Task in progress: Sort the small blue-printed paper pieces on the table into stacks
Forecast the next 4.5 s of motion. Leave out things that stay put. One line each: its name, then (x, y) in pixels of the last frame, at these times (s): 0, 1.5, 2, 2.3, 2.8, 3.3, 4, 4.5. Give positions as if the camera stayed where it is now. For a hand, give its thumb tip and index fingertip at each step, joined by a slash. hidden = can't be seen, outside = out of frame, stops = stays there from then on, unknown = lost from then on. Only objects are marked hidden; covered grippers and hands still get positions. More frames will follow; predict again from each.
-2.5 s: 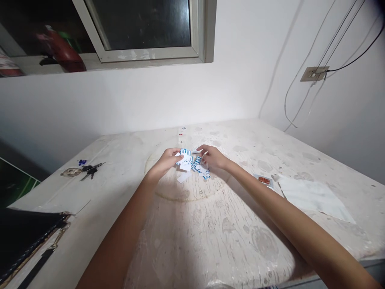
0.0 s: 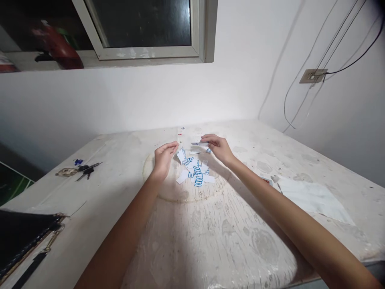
pile of blue-printed paper pieces: (194, 167) (183, 168) (182, 169) (181, 171) (186, 171) (185, 163) (182, 166) (184, 166)
left hand: (175, 150)/(177, 145) (171, 156)/(172, 150) (165, 154)/(166, 150) (165, 154)/(166, 150) (167, 150)/(171, 147) (194, 181)/(194, 169) (174, 179)/(164, 163) (189, 178)/(182, 157)
right hand: (210, 145)/(201, 143) (188, 167)/(190, 158) (189, 164)/(192, 156) (180, 171)/(180, 163) (200, 161)/(196, 154) (198, 173)/(193, 165) (194, 175)/(191, 163) (188, 164)/(186, 157)

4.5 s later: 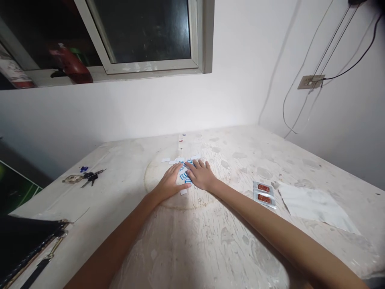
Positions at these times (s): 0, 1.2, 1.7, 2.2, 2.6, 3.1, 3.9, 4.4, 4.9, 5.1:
small stack of blue-printed paper pieces: hidden hidden hidden hidden hidden (193, 202) (185, 196) (186, 191) (188, 192) (191, 194)
left hand: (189, 184)/(183, 164) (165, 163)/(168, 157) (166, 167)/(167, 163) (174, 158)/(171, 158) (184, 162)/(182, 161) (199, 203)/(195, 204) (189, 198)/(191, 197) (189, 194)/(187, 200) (189, 195)/(187, 203) (190, 196)/(190, 198)
right hand: (188, 170)/(186, 163) (195, 163)/(190, 157) (196, 161)/(191, 157) (207, 180)/(200, 174) (220, 168)/(212, 166) (194, 206)/(188, 193) (204, 205)/(199, 198) (203, 208)/(202, 195) (207, 199)/(206, 201) (207, 194)/(207, 198)

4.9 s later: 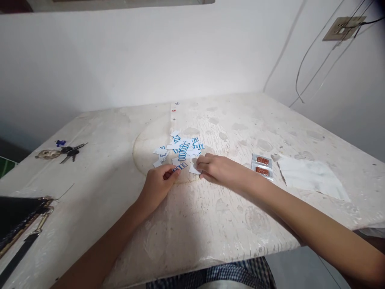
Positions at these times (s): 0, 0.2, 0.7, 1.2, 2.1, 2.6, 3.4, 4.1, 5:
small stack of blue-printed paper pieces: (179, 168) (183, 169) (186, 172) (186, 171) (187, 172) (189, 170) (185, 172) stops
blue-printed paper piece: hidden hidden hidden hidden hidden hidden (197, 148) (197, 148) (187, 172)
left hand: (181, 171)/(178, 178) (182, 172)/(182, 174) (181, 173)/(185, 173) (180, 172)/(185, 173) (183, 173)/(182, 166) (184, 172)/(185, 171) (185, 173)/(184, 178) (185, 174)/(185, 177) (185, 178)/(183, 180)
right hand: (201, 174)/(199, 176) (201, 169)/(200, 173) (195, 171)/(196, 173) (195, 170)/(196, 171) (195, 170)/(196, 172) (196, 173)/(185, 172) (194, 171)/(182, 175) (200, 149)/(193, 145) (197, 173)/(196, 174)

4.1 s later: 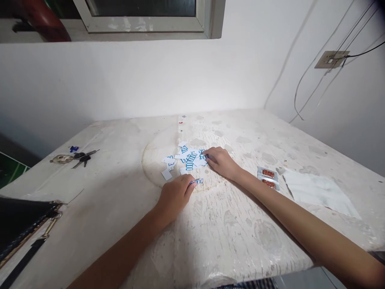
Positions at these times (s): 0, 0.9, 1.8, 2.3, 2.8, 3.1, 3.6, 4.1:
blue-printed paper piece: (205, 157) (197, 180) hidden hidden hidden hidden hidden hidden
blue-printed paper piece: hidden hidden hidden hidden (199, 162) (202, 156) (203, 176) (198, 180)
right hand: (208, 158)/(201, 155) (206, 182)/(205, 182) (207, 164)/(202, 162) (201, 173)/(195, 173) (203, 167)/(202, 169) (210, 159)/(204, 159) (212, 171)/(205, 172) (207, 178)/(199, 181)

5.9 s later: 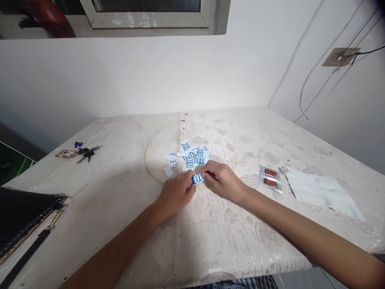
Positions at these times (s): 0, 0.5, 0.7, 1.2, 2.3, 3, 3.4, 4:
blue-printed paper piece: hidden hidden (202, 161) (199, 162) (200, 176) (196, 179) hidden hidden
right hand: (206, 173)/(199, 176) (205, 177)/(201, 179) (211, 163)/(207, 161) (205, 162)/(196, 158) (207, 175)/(199, 175) (205, 177)/(201, 180) (205, 180)/(197, 173) (205, 180)/(198, 181)

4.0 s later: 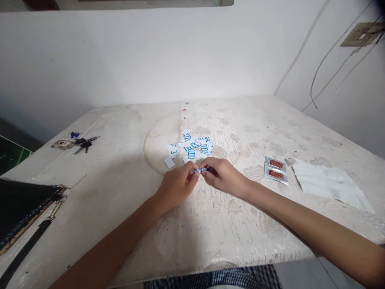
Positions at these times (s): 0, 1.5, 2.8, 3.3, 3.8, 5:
blue-printed paper piece: hidden (203, 152) (206, 150) (204, 168) (202, 171) hidden
right hand: (207, 172)/(199, 172) (208, 160)/(199, 157) (214, 148)/(208, 150) (207, 162)/(208, 164) (208, 169)/(210, 170) (209, 152)/(205, 155)

